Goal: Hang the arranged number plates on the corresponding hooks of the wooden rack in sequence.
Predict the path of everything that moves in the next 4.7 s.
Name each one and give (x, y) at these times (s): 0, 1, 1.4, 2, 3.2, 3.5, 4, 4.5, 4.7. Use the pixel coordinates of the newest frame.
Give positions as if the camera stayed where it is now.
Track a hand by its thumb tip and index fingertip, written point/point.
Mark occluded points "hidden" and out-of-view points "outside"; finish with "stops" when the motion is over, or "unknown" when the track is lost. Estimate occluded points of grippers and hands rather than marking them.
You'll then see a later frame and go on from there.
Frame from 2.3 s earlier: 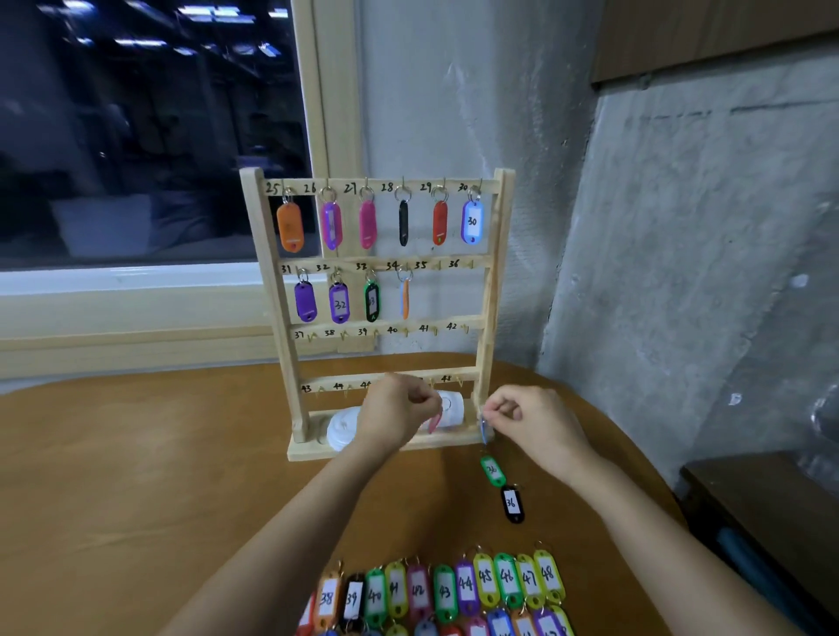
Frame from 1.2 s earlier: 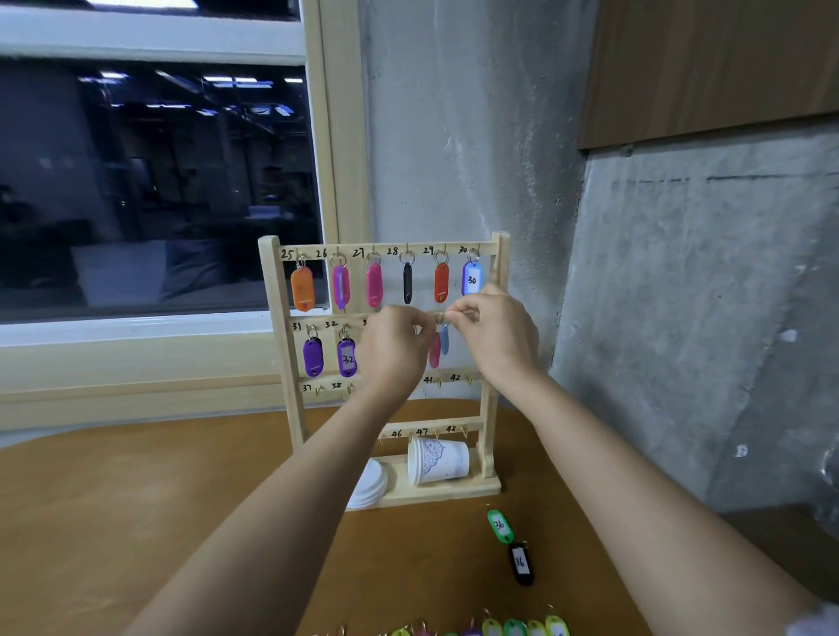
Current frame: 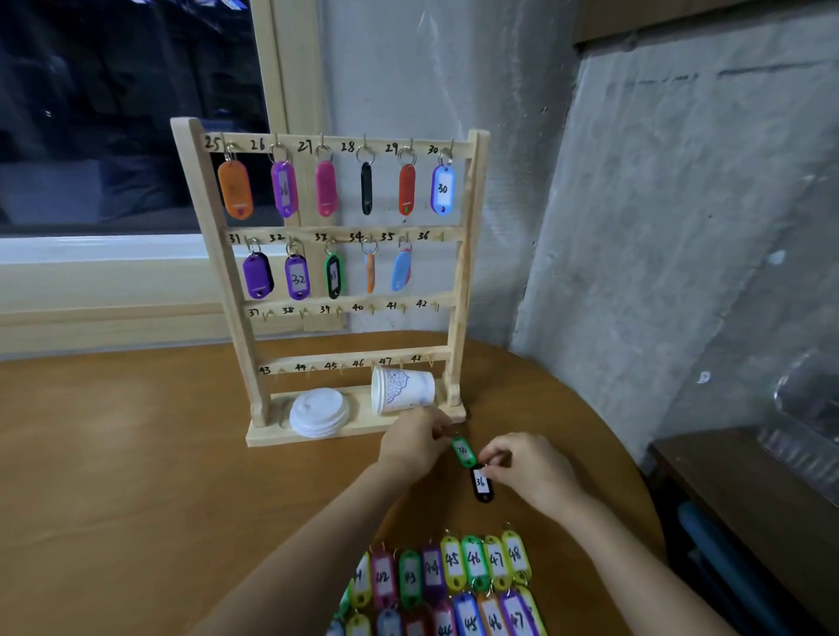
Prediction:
green key tag 36: (463, 451) (437, 362) (424, 392) (415, 415) (424, 303) (426, 271) hidden hidden hidden
black key tag 36: (481, 483) (457, 443) (458, 449) (454, 447) (438, 260) (434, 271) stops
left hand: (447, 437)/(450, 421) (425, 333)/(428, 342) (415, 364)/(417, 371) (398, 390)/(395, 402) (427, 225)/(427, 235) (393, 265)/(397, 267) (272, 508)/(276, 503) (275, 572)/(277, 560) (263, 565)/(263, 568)
right hand: (477, 466)/(478, 457) (486, 361)/(484, 368) (466, 419)/(464, 419) (454, 420)/(455, 423) (450, 218)/(447, 224) (449, 259)/(445, 253) (335, 494)/(330, 486) (273, 602)/(268, 595) outside/(252, 615)

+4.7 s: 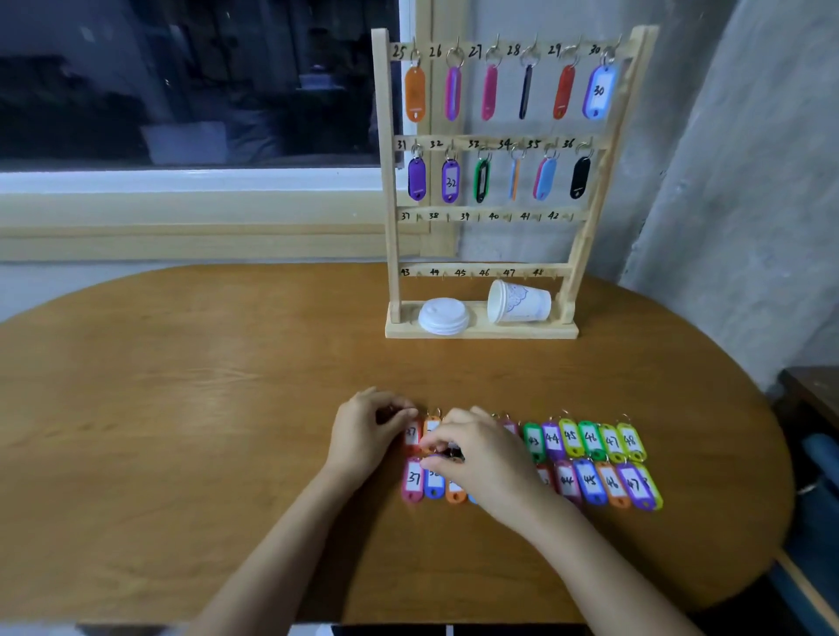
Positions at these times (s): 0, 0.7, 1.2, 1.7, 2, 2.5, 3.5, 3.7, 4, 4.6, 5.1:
red key tag 37: (412, 435) (412, 316) (413, 233) (415, 240) stops
pink key tag 37: (413, 480) (424, 389) (432, 258) (422, 238) (422, 237) (418, 243) stops
orange key tag 38: (433, 425) (433, 425) (433, 425) (433, 425) (433, 425) (433, 425) (420, 428) (417, 402) (419, 315) (445, 226) (441, 240)
blue key tag 38: (434, 483) (434, 483) (434, 483) (434, 483) (434, 483) (434, 483) (432, 464) (433, 416) (440, 321) (456, 232) (446, 237)
left hand: (412, 414)/(415, 414) (393, 359)/(393, 373) (412, 206)/(414, 217) (412, 211)/(415, 218) (403, 233)/(403, 234) (432, 399)/(430, 392) (423, 407)/(424, 406) (419, 384)/(419, 388) (419, 300)/(420, 303) (443, 206)/(443, 211) (435, 215)/(436, 215)
right hand: (416, 453)/(414, 438) (425, 367)/(420, 377) (435, 225)/(428, 231) (426, 203)/(426, 215) (427, 215)/(428, 225) (447, 369)/(438, 357) (428, 426)/(431, 429) (436, 389)/(440, 395) (447, 290)/(448, 297) (459, 210)/(458, 217) (456, 201)/(456, 207)

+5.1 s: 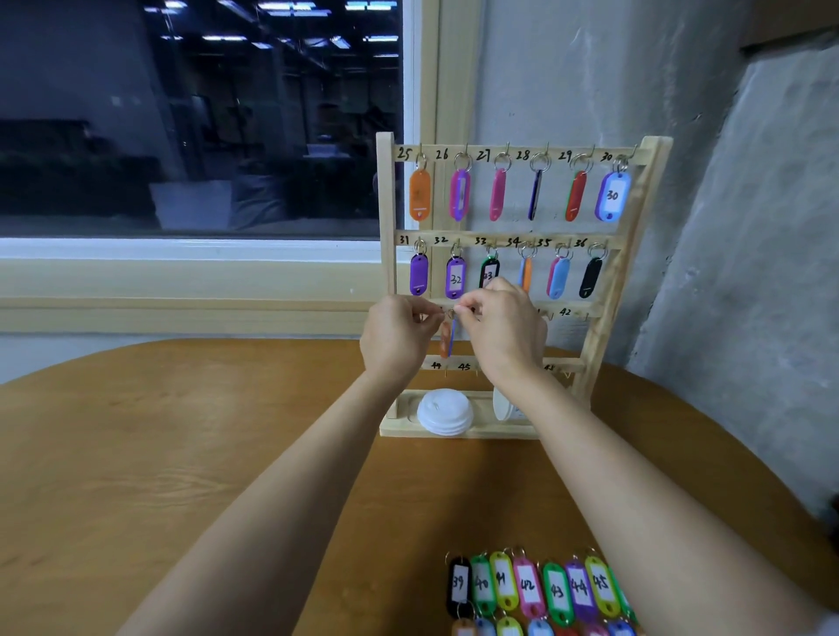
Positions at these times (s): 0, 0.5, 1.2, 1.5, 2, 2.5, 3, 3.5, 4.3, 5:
black key tag 39: (459, 585) (459, 585) (459, 585) (446, 584) (441, 552) (456, 423) (483, 332) (482, 342) (478, 343) hidden
orange key tag 39: (463, 628) (463, 628) (463, 628) outside (460, 610) (485, 413) (501, 360) (485, 338) stops
green key tag 40: (482, 584) (482, 584) (482, 584) (482, 584) (482, 584) (482, 584) (482, 584) (482, 584) (482, 584) (472, 570)
light blue key tag 40: (485, 628) (485, 628) (485, 628) (485, 628) (485, 628) (485, 628) (485, 628) (485, 628) (485, 628) outside
left hand: (438, 310)/(439, 309) (439, 464)/(438, 460) (451, 564)/(454, 556) (436, 556)/(437, 553) (424, 515)/(420, 517) (444, 393)/(446, 400) (479, 305)/(475, 311) (473, 311)/(473, 314) (479, 561)/(475, 540) (467, 542)/(468, 546)
right hand: (461, 299)/(461, 303) (452, 445)/(450, 437) (464, 597)/(462, 577) (453, 610)/(448, 582) (458, 559)/(455, 568) (485, 389)/(482, 397) (505, 319)/(502, 324) (494, 297)/(492, 308) (503, 517)/(497, 510) (472, 613)/(478, 604)

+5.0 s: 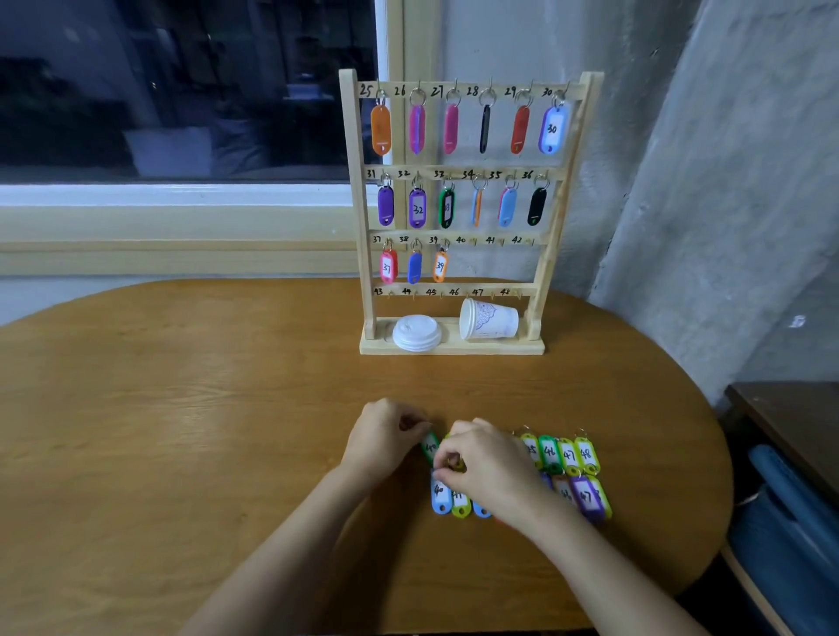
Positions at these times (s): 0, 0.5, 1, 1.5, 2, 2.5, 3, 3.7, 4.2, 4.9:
green key tag 40: (431, 446) (416, 408) (463, 283) (474, 262) (467, 266) (467, 266) (467, 266) (467, 266) hidden hidden
light blue key tag 40: (442, 494) (431, 413) (477, 296) (483, 268) (476, 264) stops
yellow key tag 41: (455, 449) (455, 449) (455, 449) (455, 449) (455, 449) (455, 449) (455, 449) (436, 431) (446, 366) (505, 260)
yellow key tag 41: (460, 502) (460, 502) (460, 502) (460, 502) (460, 502) (460, 502) (460, 502) (456, 476) (481, 371) (516, 280)
left hand: (427, 424)/(428, 427) (413, 384)/(410, 392) (458, 260)/(454, 268) (469, 233)/(470, 243) (457, 252)/(461, 258) (445, 409)/(446, 404) (453, 427)/(455, 423) (432, 406)/(429, 406) (442, 338)/(438, 345) (500, 232)/(503, 237)
right hand: (425, 465)/(431, 461) (440, 398)/(439, 406) (483, 265)/(482, 271) (492, 236)/(486, 244) (484, 244)/(483, 252) (475, 383)/(475, 379) (466, 441)/(462, 441) (442, 444)/(449, 452) (477, 344)/(475, 345) (517, 245)/(513, 248)

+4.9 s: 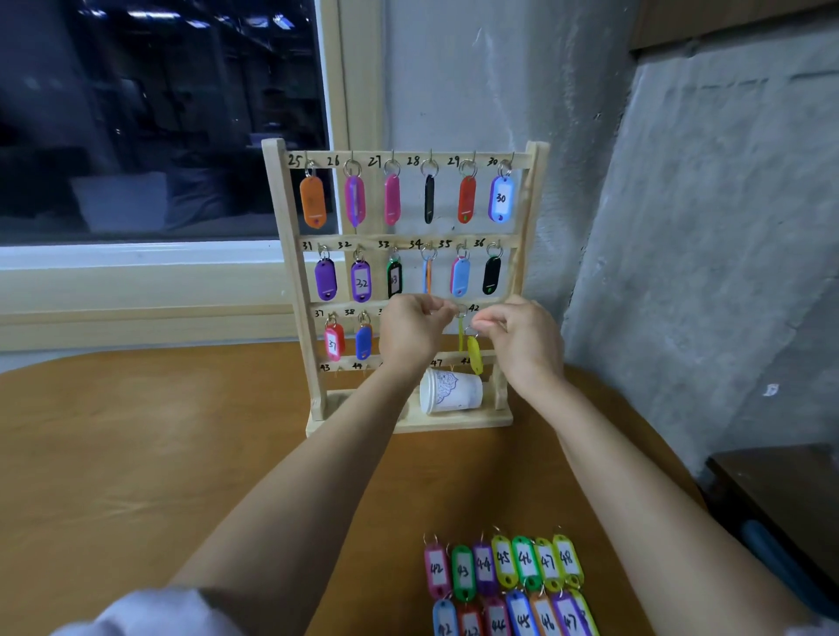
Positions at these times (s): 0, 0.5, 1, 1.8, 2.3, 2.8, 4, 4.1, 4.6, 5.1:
yellow key tag 41: (475, 354) (458, 337) stops
pink key tag 42: (437, 570) (437, 570) (437, 570) (432, 561) (419, 543) (445, 433) (482, 332) (482, 332) hidden hidden
light blue key tag 42: (446, 619) (446, 619) (446, 619) (446, 619) (446, 566) (481, 434) (492, 333) stops
left hand: (454, 303)/(457, 310) (438, 324)/(444, 324) (422, 481)/(419, 477) (428, 535)/(428, 530) (413, 508)/(410, 506) (434, 405)/(435, 410) (470, 324)/(477, 329) (466, 338)/(469, 339) (431, 496)/(429, 488) (461, 548)/(455, 534)
right hand: (473, 317)/(469, 319) (468, 308)/(465, 319) (453, 455)/(453, 449) (439, 589)/(433, 565) (439, 535)/(439, 539) (486, 411)/(488, 416) (501, 306)/(505, 324) (497, 319)/(498, 331) (472, 486)/(471, 482) (472, 559)/(473, 553)

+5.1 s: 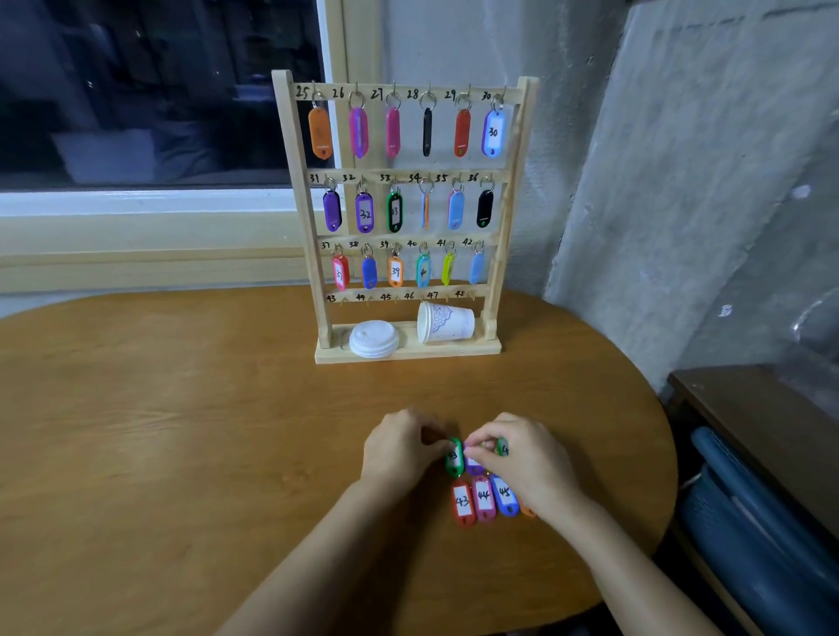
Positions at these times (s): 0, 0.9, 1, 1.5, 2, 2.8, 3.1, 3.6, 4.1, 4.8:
green key tag 43: (455, 456) (405, 416) (377, 408) (331, 339) (340, 315) stops
red key tag 43: (463, 502) (430, 439) (418, 410) (354, 344) (346, 327) stops
purple key tag 44: (475, 466) (475, 466) (475, 466) (475, 466) (475, 466) (475, 466) (475, 466) (473, 458) (467, 453) (409, 399)
pink key tag 44: (484, 497) (484, 497) (484, 497) (484, 497) (484, 497) (484, 497) (484, 497) (484, 497) (483, 498) (435, 431)
left hand: (454, 442)/(448, 433) (391, 403)/(387, 405) (378, 393)/(374, 396) (329, 316)/(328, 319) (334, 297)/(335, 301) (361, 370)/(357, 361) (419, 424)/(420, 411) (476, 442)/(476, 428) (463, 424)/(466, 423) (403, 383)/(406, 392)
right hand: (463, 446)/(464, 443) (433, 418)/(431, 423) (417, 400)/(416, 404) (352, 314)/(351, 318) (346, 299)/(345, 304) (376, 363)/(376, 360) (447, 404)/(442, 401) (496, 435)/(490, 432) (481, 477)/(480, 465) (434, 411)/(431, 412)

